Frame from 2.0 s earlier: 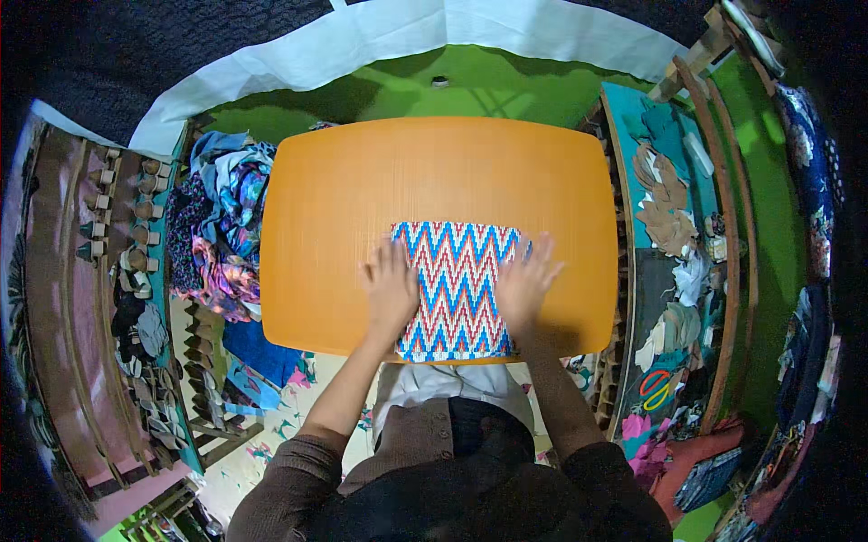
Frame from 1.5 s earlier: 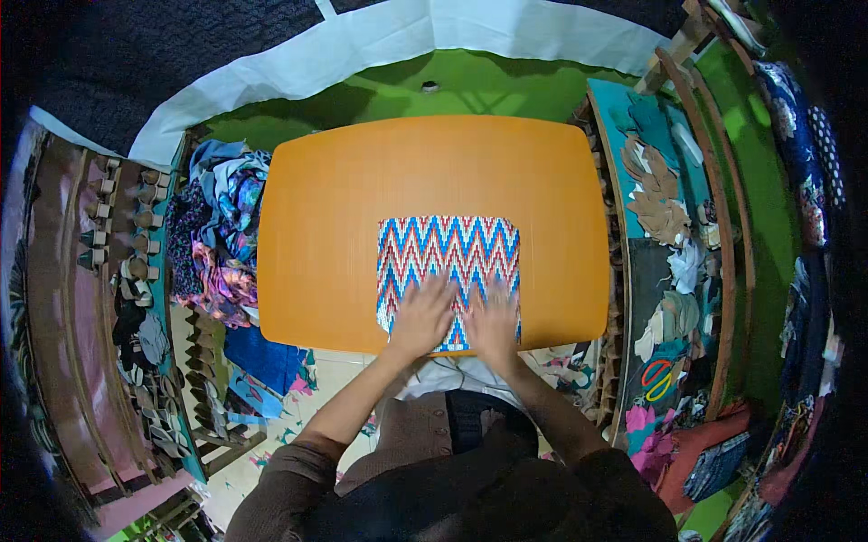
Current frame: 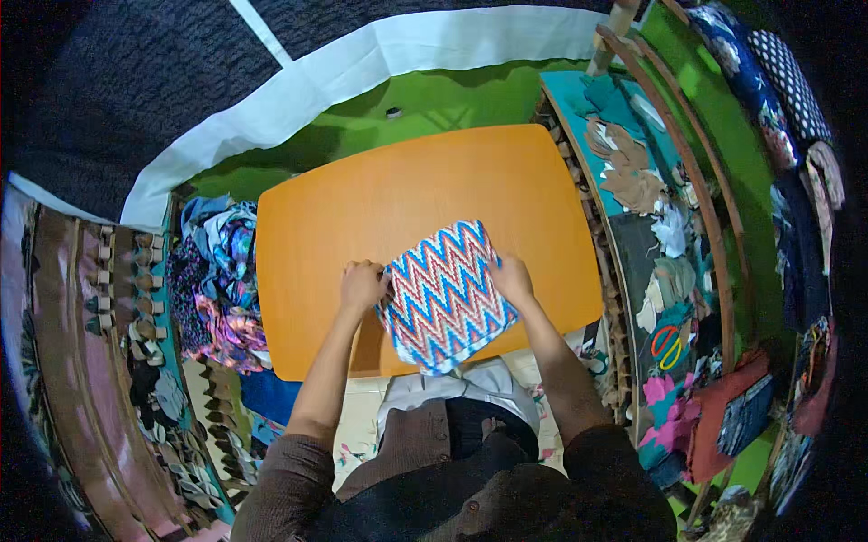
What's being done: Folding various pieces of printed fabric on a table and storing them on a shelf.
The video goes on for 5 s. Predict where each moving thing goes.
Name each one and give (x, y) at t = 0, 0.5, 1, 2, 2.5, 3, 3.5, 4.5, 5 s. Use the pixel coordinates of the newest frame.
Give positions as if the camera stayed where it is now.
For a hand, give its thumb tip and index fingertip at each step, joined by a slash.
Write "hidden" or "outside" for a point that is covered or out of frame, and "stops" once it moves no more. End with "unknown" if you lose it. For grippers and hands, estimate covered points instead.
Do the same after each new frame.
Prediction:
red, white and blue zigzag fabric: (445, 297) (453, 291) (451, 293) (675, 487) (733, 444) (714, 435) (738, 399) (751, 420) (751, 420)
left hand: (390, 276)/(382, 275) (431, 263)/(415, 246) (434, 262)/(434, 251) (701, 439)/(691, 443) (771, 394)/(759, 410) (771, 393)/(766, 398) (755, 369)/(754, 358) (666, 459)/(690, 446) unknown
right hand: (490, 261)/(491, 254) (498, 313)/(525, 306) (473, 298)/(473, 289) (683, 502)/(690, 479) (751, 457)/(754, 440) (725, 456)/(720, 460) (755, 420)/(757, 414) (673, 466)/(697, 459) (517, 452)/(542, 432)

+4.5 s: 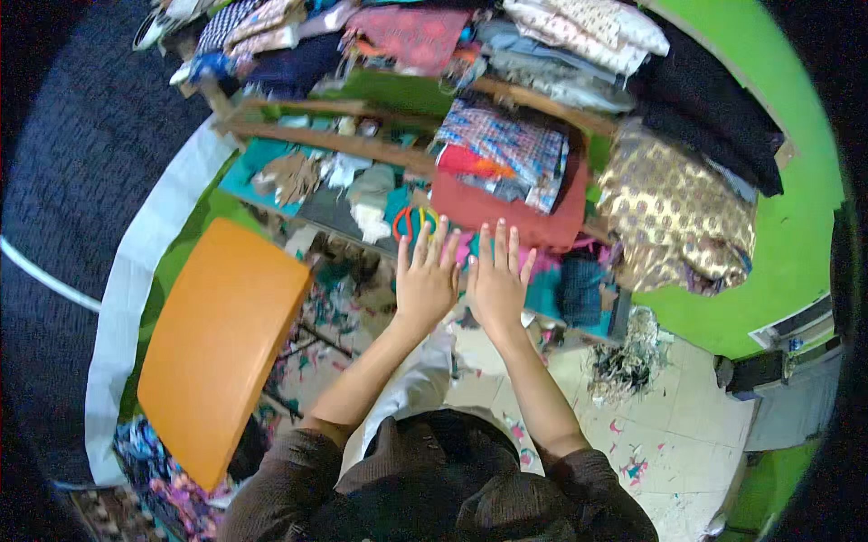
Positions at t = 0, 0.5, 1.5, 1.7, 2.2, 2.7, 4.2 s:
dark purple and green floral fabric: (140, 474) (140, 474) (140, 474) (140, 474) (140, 474) (139, 497) (189, 343)
right hand: (476, 260)/(489, 227) (313, 390)/(302, 360) (227, 538)/(212, 535) (204, 524)/(190, 522) (177, 503)/(163, 502) (140, 497)/(116, 482) (210, 322)/(193, 320)

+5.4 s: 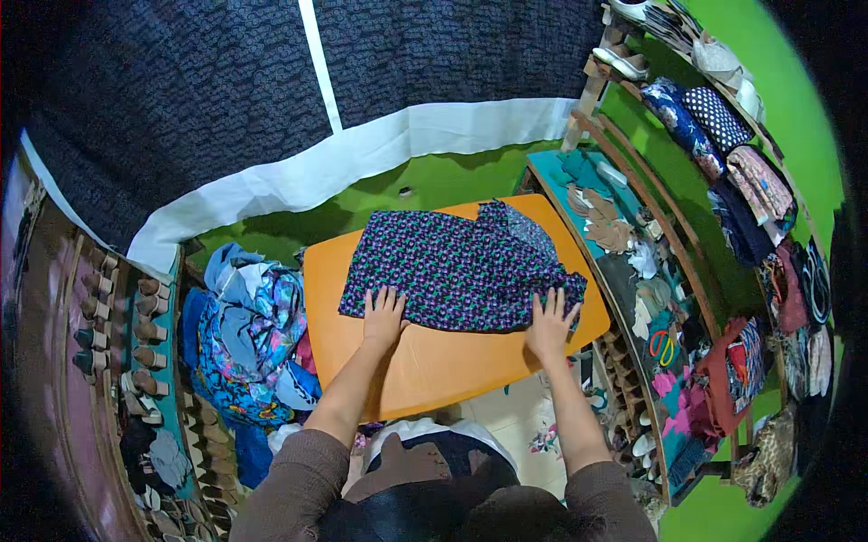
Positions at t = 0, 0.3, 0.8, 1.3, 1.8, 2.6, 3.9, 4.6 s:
dark purple and green floral fabric: (461, 271) (465, 266) (395, 247) (412, 290) (424, 194) (435, 299) (444, 307) (439, 317)
left hand: (408, 320)/(403, 295) (413, 267)/(413, 262) (313, 213)/(313, 207) (351, 335)/(352, 322) (316, 190)/(317, 184) (361, 384)/(358, 367) (328, 338)/(326, 325) (404, 296)/(389, 281)
right hand: (539, 321)/(540, 296) (475, 321)/(506, 281) (504, 280)/(504, 256) (526, 321)/(515, 299) (551, 157)/(539, 139) (546, 330)/(531, 315) (549, 238)/(545, 232) (502, 256)/(502, 238)

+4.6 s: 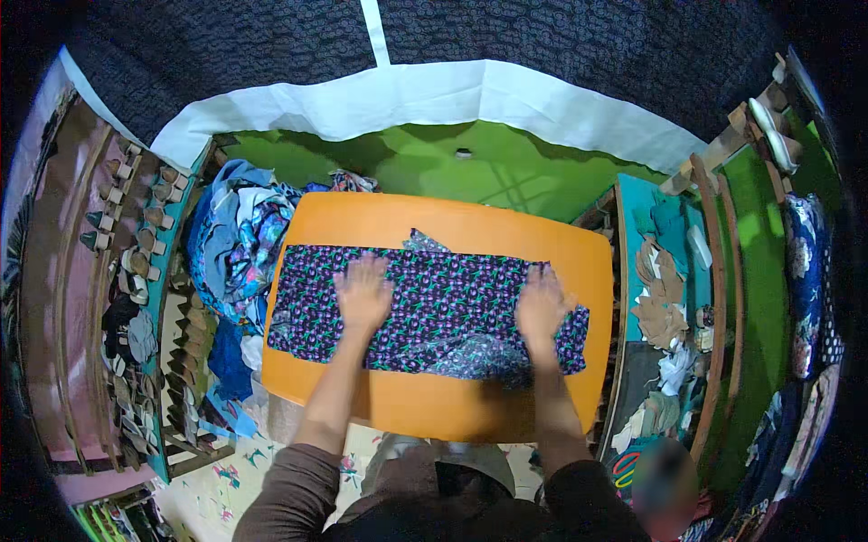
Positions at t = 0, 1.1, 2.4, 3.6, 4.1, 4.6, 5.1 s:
left hand: (387, 285)/(378, 263) (310, 303)/(299, 284) (402, 308)/(400, 281) (431, 370)/(431, 334) (442, 349)/(434, 305) (440, 265)/(436, 236) (450, 286)/(446, 272)
right hand: (520, 289)/(531, 267) (458, 311)/(474, 289) (457, 309)/(461, 283) (532, 330)/(538, 308) (524, 348)/(552, 336) (482, 389)/(482, 370) (483, 347)/(479, 344)

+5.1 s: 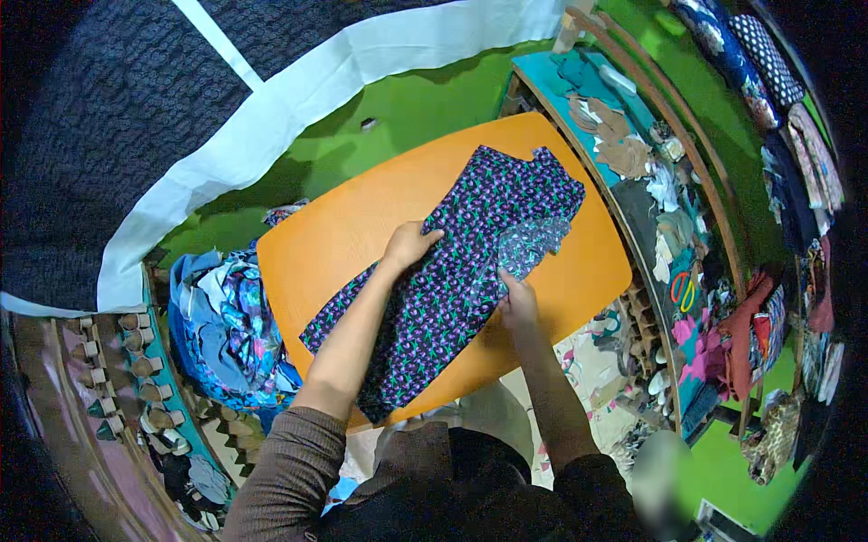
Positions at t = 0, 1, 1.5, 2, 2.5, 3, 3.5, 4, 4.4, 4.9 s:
dark purple and green floral fabric: (448, 274) (445, 282) (458, 298) (464, 300) (463, 298) (459, 293) (460, 321) (455, 315) stops
left hand: (440, 233)/(428, 225) (396, 357)/(392, 355) (402, 368)/(381, 360) (482, 270)/(492, 241) (483, 282)/(491, 252) (432, 265)/(434, 223) (435, 282)/(427, 276) (454, 300)/(455, 268) (432, 303)/(428, 272) (433, 295)/(429, 266)
right hand: (503, 265)/(498, 266) (499, 332)/(492, 323) (525, 323)/(524, 319) (499, 300)/(513, 277) (482, 338)/(515, 319) (502, 290)/(519, 253) (513, 306)/(507, 295) (476, 296)/(489, 266) (494, 312)/(505, 286) (501, 281)/(516, 260)

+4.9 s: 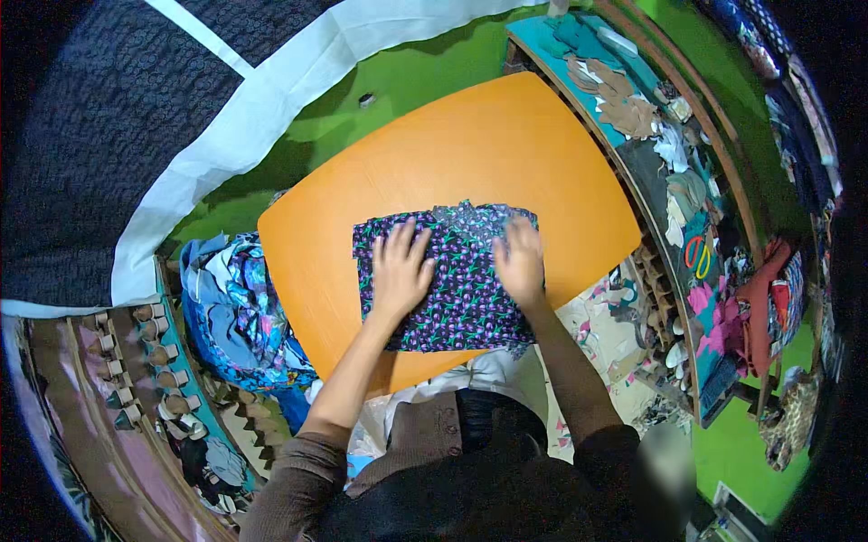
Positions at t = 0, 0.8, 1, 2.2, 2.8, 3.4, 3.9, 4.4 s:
dark purple and green floral fabric: (449, 279) (452, 258) (454, 183) (448, 226) (461, 223) (453, 211) (459, 197) (463, 206)
left hand: (426, 261)/(419, 231) (480, 231)/(472, 197) (441, 173)/(424, 141) (442, 241)/(401, 256) (444, 228)/(448, 228) (388, 238)/(402, 240) (380, 215)/(398, 196) (368, 232)/(377, 235)
right hand: (496, 242)/(510, 220) (502, 217)/(506, 193) (499, 166)/(490, 139) (516, 222)/(527, 190) (511, 218)/(511, 186) (502, 274)/(484, 294) (517, 260)/(516, 275) (532, 275)/(524, 275)

